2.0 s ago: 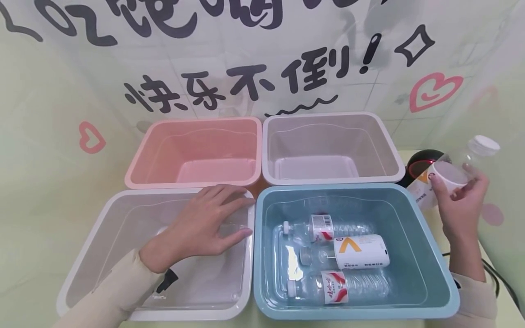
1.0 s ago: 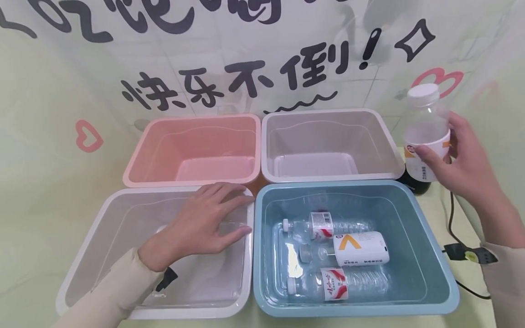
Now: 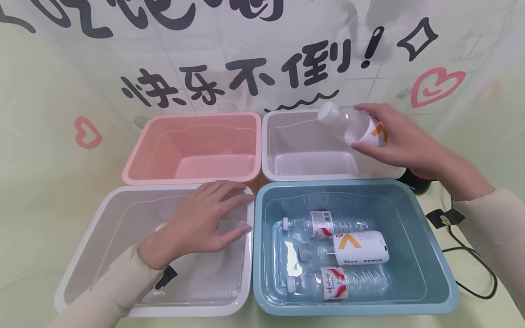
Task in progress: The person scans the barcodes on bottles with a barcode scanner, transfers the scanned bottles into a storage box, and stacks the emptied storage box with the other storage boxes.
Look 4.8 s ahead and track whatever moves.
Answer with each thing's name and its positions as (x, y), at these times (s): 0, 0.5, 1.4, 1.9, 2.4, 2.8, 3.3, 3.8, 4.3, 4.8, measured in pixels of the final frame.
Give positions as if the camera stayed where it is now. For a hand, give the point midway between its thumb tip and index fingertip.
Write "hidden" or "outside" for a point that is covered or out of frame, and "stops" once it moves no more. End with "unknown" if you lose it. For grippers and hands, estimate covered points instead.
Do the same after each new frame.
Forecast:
clear bottle with white and orange label: (359, 128) (330, 130) (313, 138) (310, 132) (328, 162) stops
right hand: (346, 129) (321, 131) (304, 140) (303, 133) (305, 134) (303, 151) (309, 183) (306, 216) (305, 236) (311, 250)

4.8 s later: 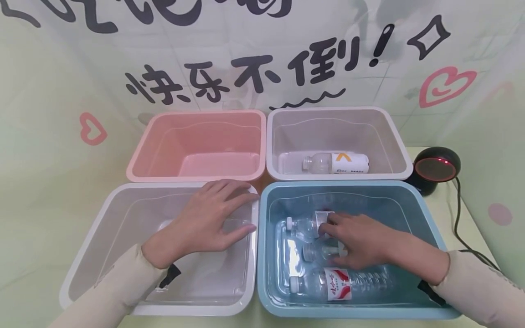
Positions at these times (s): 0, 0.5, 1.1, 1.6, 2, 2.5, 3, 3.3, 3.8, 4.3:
clear bottle with white and orange label: (345, 252) (344, 253) (345, 253) (343, 248) (340, 241) (341, 227) (356, 212) (382, 204) (430, 188) hidden
right hand: (316, 250) (320, 257) (322, 253) (322, 250) (317, 243) (322, 228) (340, 215) (365, 203) (419, 181) unknown

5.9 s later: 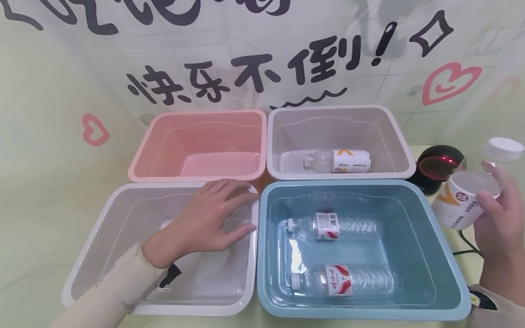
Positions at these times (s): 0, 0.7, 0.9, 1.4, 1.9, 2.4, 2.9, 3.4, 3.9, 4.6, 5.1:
clear bottle with white and orange label: (470, 187) (469, 185) (468, 184) (466, 185) (464, 183) (461, 166) (438, 152) (404, 136) (373, 125) (345, 122) (337, 141)
right hand: (466, 177) (462, 174) (459, 175) (456, 175) (457, 175) (453, 159) (429, 145) (394, 129) (363, 125) (336, 122) (331, 115)

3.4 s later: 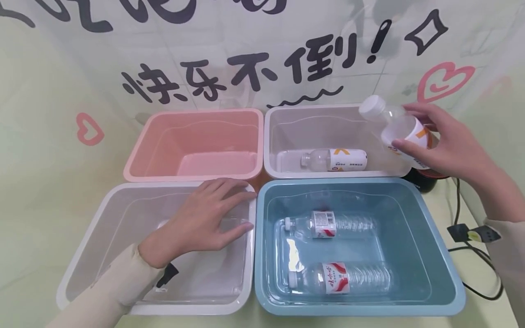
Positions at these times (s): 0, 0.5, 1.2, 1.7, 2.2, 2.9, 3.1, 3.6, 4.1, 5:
clear bottle with white and orange label: (399, 134) (370, 123) (341, 120) (334, 139) (332, 156) stops
right hand: (390, 128) (360, 123) (332, 120) (327, 114) (328, 134) (334, 153) (331, 160) (325, 180) (317, 209) (309, 229)

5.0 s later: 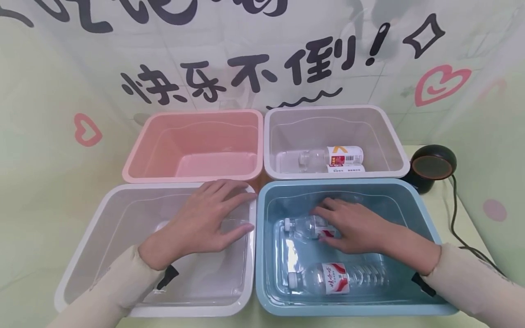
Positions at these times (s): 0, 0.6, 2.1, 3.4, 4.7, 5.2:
ribbed water bottle with red and white label: (329, 227) (329, 228) (321, 231) (362, 189) (447, 165) (460, 168)
right hand: (309, 229) (307, 228) (297, 232) (352, 193) (444, 157) (457, 158)

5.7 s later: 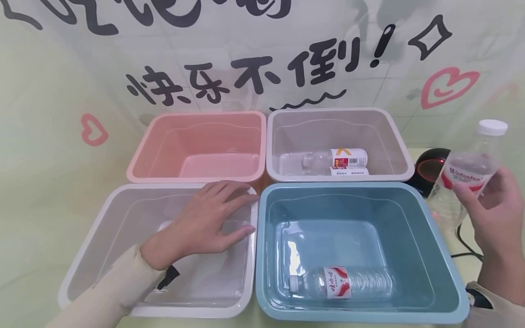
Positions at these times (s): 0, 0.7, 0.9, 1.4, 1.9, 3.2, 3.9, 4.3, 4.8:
ribbed water bottle with red and white label: (465, 179) (457, 179) (456, 180) (452, 178) (453, 179) (448, 178) (439, 177) stops
right hand: (458, 171) (452, 174) (449, 175) (445, 174) (439, 175) (446, 172) (432, 174) (435, 177) (430, 176)

